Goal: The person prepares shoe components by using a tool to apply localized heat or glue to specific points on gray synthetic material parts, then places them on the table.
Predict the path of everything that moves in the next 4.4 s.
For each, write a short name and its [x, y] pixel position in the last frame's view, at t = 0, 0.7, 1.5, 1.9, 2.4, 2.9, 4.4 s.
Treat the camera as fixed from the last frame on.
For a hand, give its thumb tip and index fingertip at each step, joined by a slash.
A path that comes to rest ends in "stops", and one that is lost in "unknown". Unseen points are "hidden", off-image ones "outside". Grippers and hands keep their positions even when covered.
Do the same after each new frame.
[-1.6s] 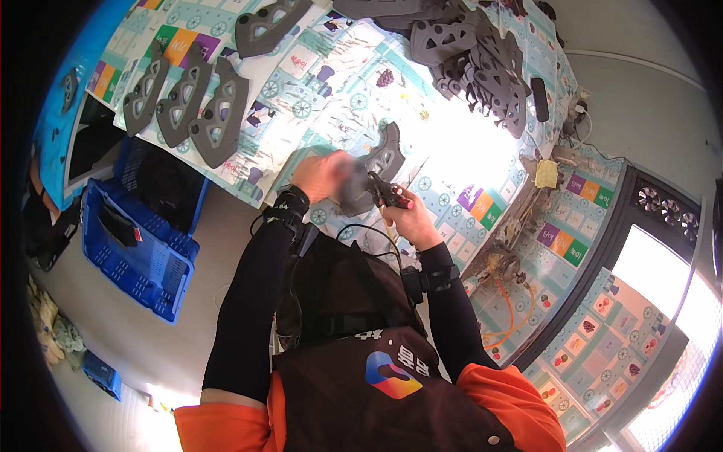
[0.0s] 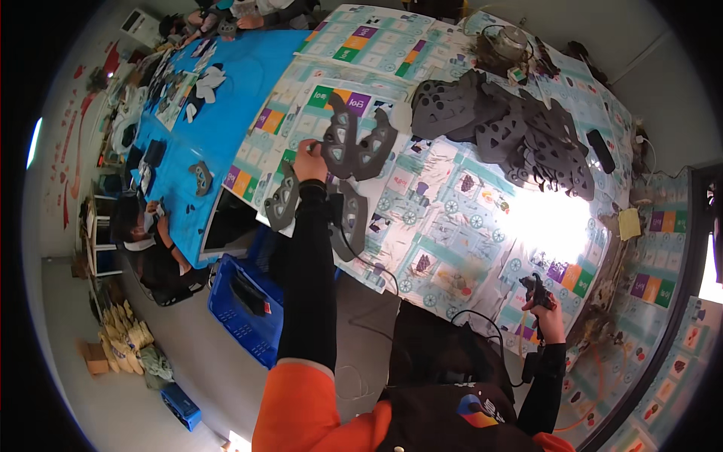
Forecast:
black glue spray gun with hose: [537, 294] [536, 302] [508, 295] [484, 298] [483, 295] [484, 294] [495, 281]
gray shoe panel with cutouts: [435, 111] [433, 100] [469, 264] stops
left hand: [316, 144]/[312, 141] [430, 126]/[407, 93] [448, 269]/[444, 262] [453, 271]/[449, 262] stops
right hand: [534, 309]/[532, 296] [532, 320]/[533, 304] [507, 310]/[511, 292] [484, 313]/[486, 296] [485, 310]/[483, 298] [486, 308]/[483, 297] [494, 296]/[491, 285]

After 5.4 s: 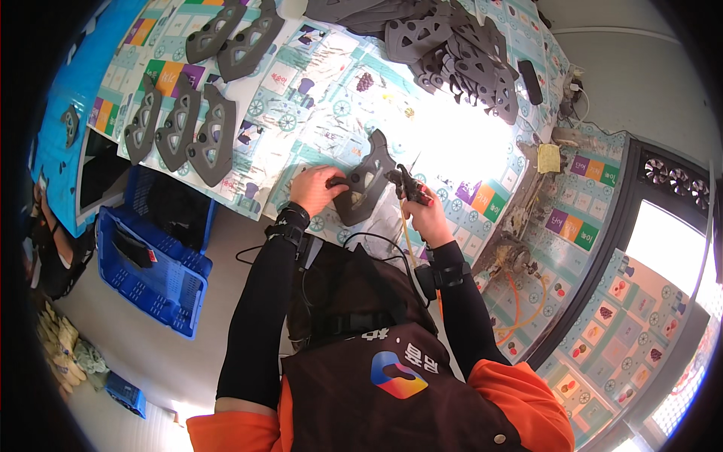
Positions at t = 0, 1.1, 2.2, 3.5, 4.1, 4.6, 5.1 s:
black glue spray gun with hose: [409, 186] [405, 180] [389, 186] [377, 200] [376, 213] [451, 220] [464, 240]
gray shoe panel with cutouts: [367, 179] [367, 178] [366, 180] [367, 178] [370, 178] [361, 176] [450, 302]
left hand: [346, 187]/[340, 178] [344, 188]/[339, 179] [343, 187]/[339, 179] [344, 187]/[340, 176] [346, 186]/[341, 176] [335, 183]/[331, 177] [417, 317]/[422, 289]
right hand: [407, 204]/[404, 196] [401, 197]/[398, 187] [394, 205]/[389, 193] [384, 218]/[377, 200] [386, 226]/[378, 214] [426, 221]/[431, 209] [437, 236]/[454, 221]

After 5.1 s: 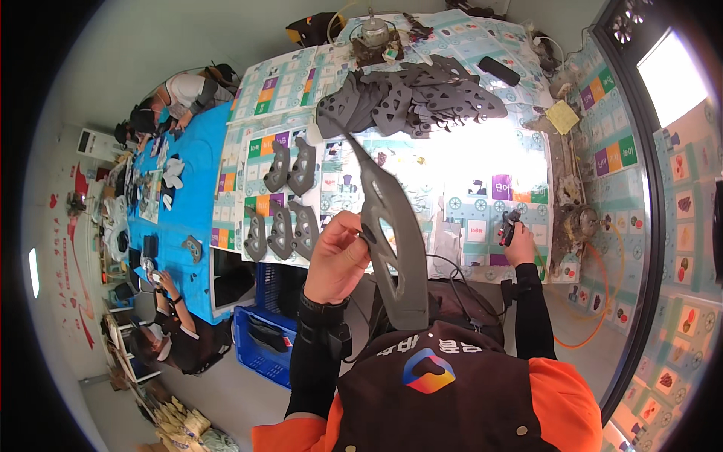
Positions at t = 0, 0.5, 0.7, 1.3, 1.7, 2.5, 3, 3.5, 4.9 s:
black glue spray gun with hose: [508, 227] [514, 241] [508, 235] stops
gray shoe panel with cutouts: [391, 232] [429, 219] [431, 214] [465, 210] [471, 213] [458, 226] [461, 231] [472, 225] [472, 248]
left hand: [358, 237]/[362, 226] [384, 226]/[382, 204] [354, 230]/[368, 205] [407, 224]/[409, 210] [418, 227]/[426, 216] [412, 237]/[410, 227] [420, 240]/[416, 230] [427, 236]/[423, 224] [424, 250]/[418, 232]
right hand: [509, 244]/[516, 223] [518, 245]/[522, 234] [542, 248]/[547, 246] [582, 251]/[585, 252] [481, 259]/[489, 247] [451, 268]/[450, 251] [455, 282]/[448, 271] [457, 274]/[463, 256] [537, 235]/[535, 223]

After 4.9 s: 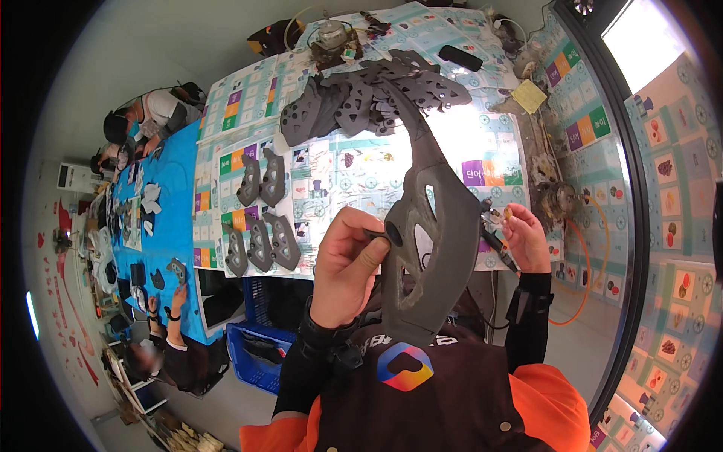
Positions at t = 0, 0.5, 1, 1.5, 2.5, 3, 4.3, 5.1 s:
gray shoe panel with cutouts: [250, 182] [250, 182] [250, 182] [250, 182] [250, 182] [250, 182] [250, 182] [228, 184]
gray shoe panel with cutouts: [432, 237] [354, 210] [259, 259] [208, 244] [234, 184] [234, 184] [234, 184] [211, 187]
colorful printed board: [260, 211] [260, 211] [260, 211] [260, 211] [260, 211] [260, 211] [260, 211] [233, 212]
left hand: [387, 245]/[378, 228] [306, 229]/[307, 217] [249, 288]/[246, 282] [200, 260]/[196, 255] [254, 271]/[256, 276] [278, 324]/[280, 327] [276, 267]/[278, 266] [232, 267]/[227, 264]
right hand: [513, 217]/[509, 206] [556, 234]/[554, 237] [560, 235]/[561, 241] [526, 224]/[527, 222] [504, 267]/[505, 264] [475, 230]/[473, 228] [464, 243]/[463, 242] [451, 267]/[451, 266]

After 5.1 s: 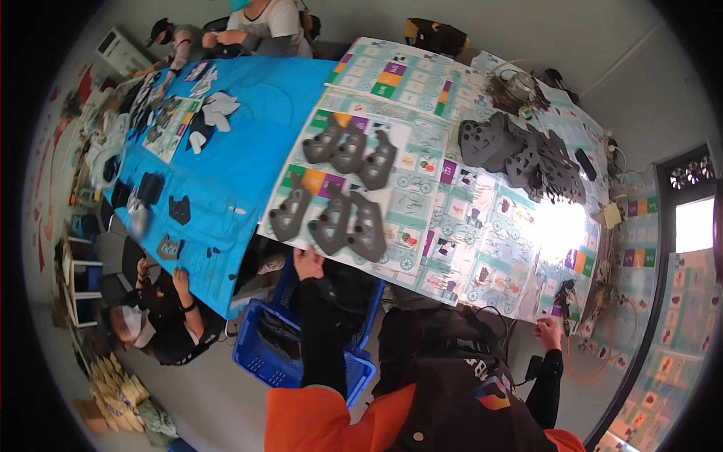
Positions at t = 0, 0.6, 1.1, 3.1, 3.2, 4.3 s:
gray shoe panel with cutouts: [349, 151] [300, 127] stops
gray shoe panel with cutouts: [323, 142] [279, 121] stops
gray shoe panel with cutouts: hidden hidden hidden [482, 150] [487, 159] [500, 276]
colorful printed board: [338, 184] [289, 157] stops
left hand: [308, 246]/[301, 239] [256, 213]/[254, 210] [254, 215]/[255, 216] [484, 161]/[477, 165] [482, 160]/[476, 166] [481, 277]/[481, 272]
right hand: [538, 320]/[536, 319] [435, 261]/[439, 259] [425, 264]/[437, 263] [552, 301]/[557, 290] [553, 302]/[558, 291] [557, 304]/[557, 292]

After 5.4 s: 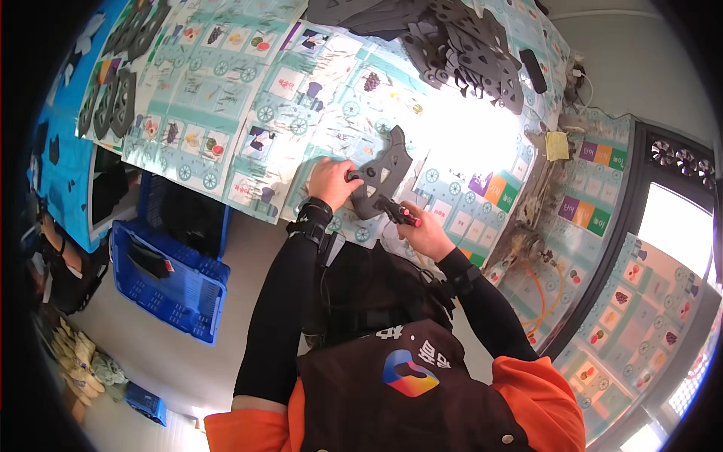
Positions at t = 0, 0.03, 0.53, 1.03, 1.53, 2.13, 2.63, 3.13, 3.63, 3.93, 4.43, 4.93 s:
black glue spray gun with hose: [394, 211] [394, 211] [393, 210] [399, 205] [406, 199] [415, 189] [422, 181] [426, 173] [421, 171] [419, 175] [417, 182] [409, 181]
right hand: [402, 229]/[399, 205] [401, 229]/[399, 205] [400, 229]/[396, 214] [404, 223]/[401, 213] [410, 217]/[406, 199] [418, 207]/[415, 199] [423, 198]/[419, 191] [426, 189]/[422, 183] [420, 187]/[416, 181] [419, 191]/[416, 185] [420, 199]/[414, 191] [412, 197]/[405, 182]

